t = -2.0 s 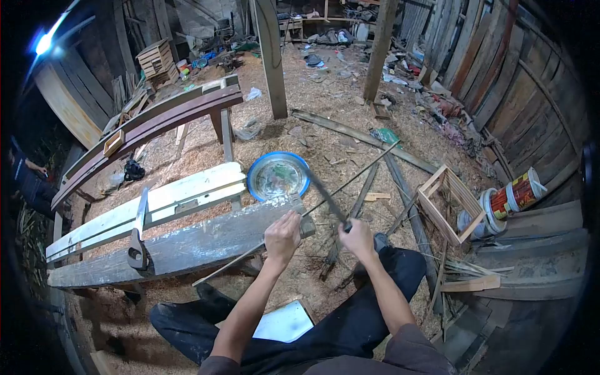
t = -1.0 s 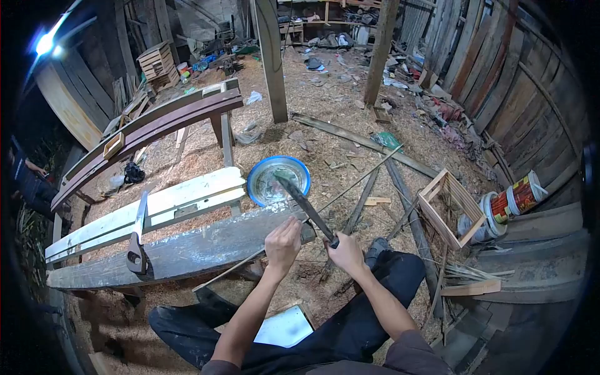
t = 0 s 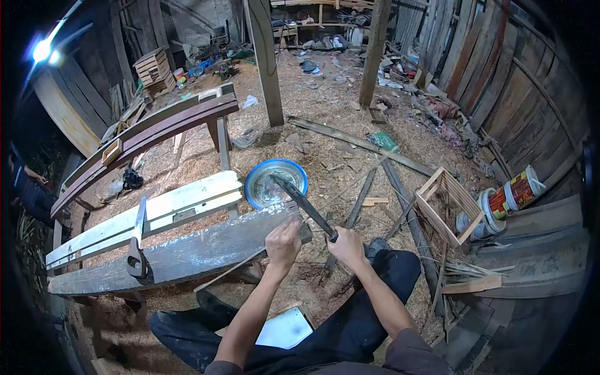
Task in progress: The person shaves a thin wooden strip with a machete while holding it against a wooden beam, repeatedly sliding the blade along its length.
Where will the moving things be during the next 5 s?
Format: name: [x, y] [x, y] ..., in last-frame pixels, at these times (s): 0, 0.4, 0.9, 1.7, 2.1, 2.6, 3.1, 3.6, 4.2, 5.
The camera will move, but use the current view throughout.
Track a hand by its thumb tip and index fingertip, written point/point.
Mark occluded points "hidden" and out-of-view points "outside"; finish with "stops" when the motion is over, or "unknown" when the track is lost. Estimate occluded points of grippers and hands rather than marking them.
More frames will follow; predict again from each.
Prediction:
dark machete: [307, 206] [303, 221] [309, 209] [335, 195] [298, 226] [280, 230] [301, 218] [269, 233] [272, 242] [321, 217]
thin wooden strip: [303, 223] [301, 224] [303, 219] [304, 219] [284, 233] [267, 239] [264, 240] [266, 240] [265, 240] [271, 238]
left hand: [297, 229]/[298, 223] [297, 229]/[298, 223] [297, 228]/[298, 221] [299, 228]/[301, 221] [275, 240]/[278, 236] [262, 249]/[263, 238] [257, 248]/[261, 241] [261, 250]/[263, 241] [261, 248]/[264, 242] [264, 246]/[267, 242]
right hand: [329, 237]/[334, 235] [322, 243]/[329, 239] [330, 237]/[333, 232] [343, 222]/[349, 225] [316, 252]/[328, 249] [289, 264]/[304, 254] [306, 248]/[318, 249] [288, 262]/[302, 261] [293, 261]/[307, 261] [334, 242]/[342, 243]

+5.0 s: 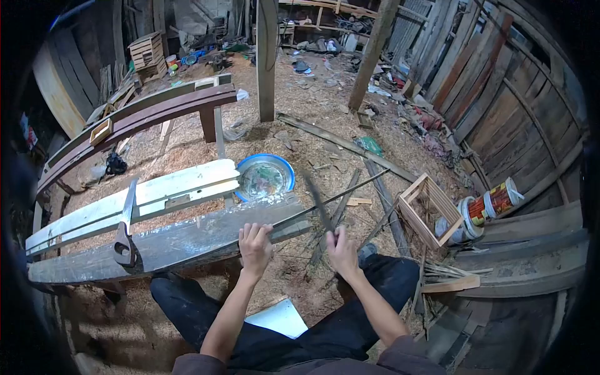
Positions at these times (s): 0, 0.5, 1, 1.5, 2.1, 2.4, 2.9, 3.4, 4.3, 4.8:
dark machete: [321, 208] [307, 209] [303, 206] [300, 212] [313, 203] [308, 203] [307, 205] [295, 212] [306, 208] [303, 210]
thin wooden strip: [274, 226] [280, 224] [281, 223] [286, 224] [286, 223] [287, 220] [287, 223] [289, 224] [291, 222] [295, 221]
left hand: [266, 233]/[269, 229] [268, 232]/[272, 229] [278, 229]/[276, 225] [286, 229]/[284, 223] [284, 228]/[285, 223] [285, 225]/[285, 222] [288, 224]/[286, 221] [290, 223]/[287, 222] [292, 223]/[290, 222] [298, 221]/[294, 220]
right hand: [333, 232]/[339, 234] [326, 229]/[335, 229] [317, 233]/[328, 233] [317, 241]/[327, 239] [328, 227]/[338, 226] [326, 226]/[338, 226] [321, 227]/[333, 225] [314, 236]/[325, 231] [323, 229]/[335, 228] [318, 234]/[330, 229]

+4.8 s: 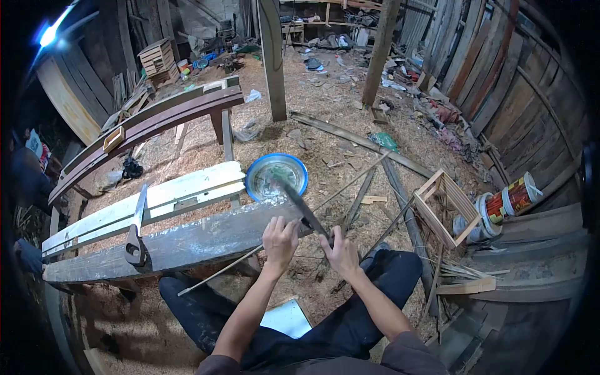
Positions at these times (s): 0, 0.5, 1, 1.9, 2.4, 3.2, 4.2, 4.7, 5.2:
dark machete: [306, 211] [308, 219] [310, 219] [303, 207] [304, 211] [291, 214] [295, 215] stops
thin wooden strip: [295, 223] [298, 222] [301, 222] [270, 231] [275, 228] [257, 246] [259, 245] [263, 243] [265, 242]
left hand: [298, 223]/[295, 222] [299, 224]/[295, 223] [300, 224]/[296, 223] [265, 237]/[261, 232] [280, 227]/[276, 219] [272, 242]/[275, 234] [275, 241]/[278, 233] [277, 240]/[278, 232] [280, 239]/[282, 232]
right hand: [320, 236]/[334, 231] [325, 238]/[337, 237] [325, 232]/[339, 234] [318, 227]/[330, 233] [322, 232]/[333, 239] [307, 245]/[323, 253] [306, 237]/[322, 246] [315, 241]/[330, 248] [311, 242]/[328, 251]

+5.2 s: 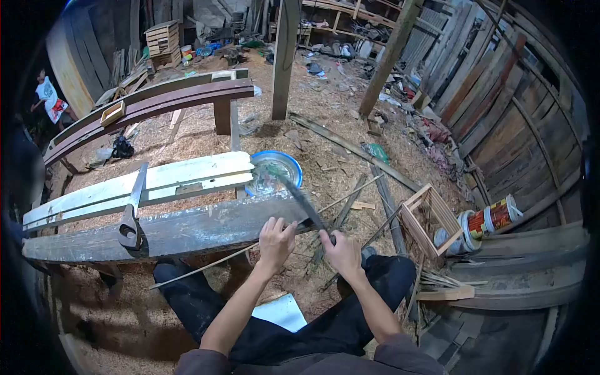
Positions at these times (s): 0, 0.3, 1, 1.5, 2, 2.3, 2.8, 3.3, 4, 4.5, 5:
dark machete: [311, 212] [321, 211] [332, 197] [331, 205] [329, 212] [356, 188] [321, 208] [309, 215] [322, 209] [324, 202] [321, 209]
thin wooden strip: [277, 232] [279, 233] [294, 229] [301, 227] [302, 226] [290, 227] [283, 235] [275, 243] [276, 240] [280, 240] [290, 231]
left hand: [292, 231]/[295, 224] [294, 229]/[296, 225] [298, 230]/[300, 224] [299, 229]/[303, 224] [299, 230]/[301, 225] [286, 231]/[287, 228] [302, 232]/[299, 226] [295, 232]/[299, 219] [299, 233]/[303, 220] [303, 230]/[304, 217] [305, 232]/[306, 217]
right hand: [322, 235]/[334, 245] [330, 228]/[340, 239] [341, 217]/[347, 226] [341, 225]/[346, 232] [343, 230]/[349, 234] [362, 210]/[359, 220] [334, 227]/[341, 233] [327, 234]/[336, 238] [335, 226]/[347, 233] [330, 224]/[340, 232] [333, 222]/[344, 228]

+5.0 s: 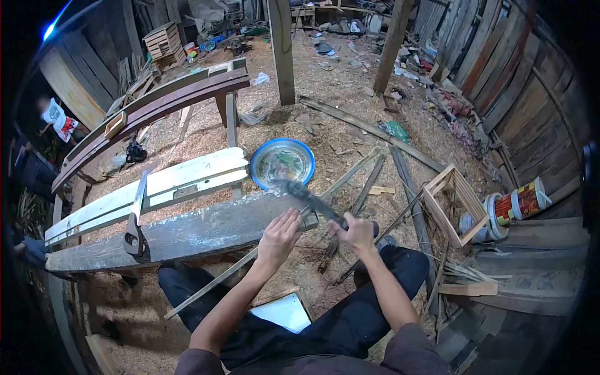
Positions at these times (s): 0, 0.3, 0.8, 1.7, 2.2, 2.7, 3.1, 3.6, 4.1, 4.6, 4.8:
dark machete: [319, 205] [315, 210] [328, 198] [326, 209] [336, 187] [331, 207] [341, 193] [351, 180] [336, 197] [367, 174] [369, 174]
thin wooden strip: [281, 233] [283, 232] [285, 230] [288, 228] [289, 225] stops
left hand: [299, 234]/[298, 218] [301, 234]/[300, 215] [296, 230]/[303, 209] [299, 228]/[306, 208] stops
right hand: [330, 221]/[347, 225] [331, 226]/[343, 228] [339, 218]/[353, 224] [337, 226]/[351, 231] [343, 217]/[353, 223] [340, 225]/[352, 226] [344, 220]/[355, 220] [357, 206]/[358, 217] [348, 221]/[355, 222] [369, 197]/[368, 204] [372, 198]/[369, 210]

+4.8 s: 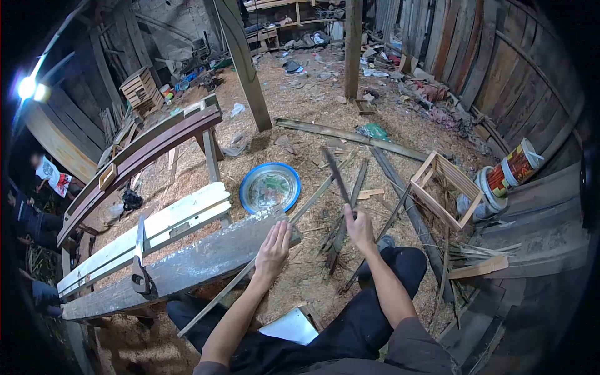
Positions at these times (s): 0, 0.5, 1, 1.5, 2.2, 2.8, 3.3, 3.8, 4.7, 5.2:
dark machete: [340, 182] [341, 184] [310, 214] [293, 218] [299, 217] [295, 221] [299, 216] [306, 214] [296, 208] [303, 212]
thin wooden strip: [274, 241] [273, 243] [255, 258] [226, 271] [236, 263] [234, 268] stops
left hand: [285, 245]/[288, 224] [291, 243]/[289, 226] [268, 257]/[270, 246] [245, 262]/[240, 250] [275, 243]/[275, 228] [283, 258]/[279, 228] [279, 244]/[282, 221] stops
right hand: [347, 204]/[350, 216] [348, 206]/[352, 218] [323, 241]/[338, 247] [308, 244]/[323, 252] [311, 239]/[327, 248] [311, 247]/[328, 253] [312, 242]/[327, 250] [317, 234]/[333, 236] [310, 229]/[326, 238] [313, 226]/[333, 233]

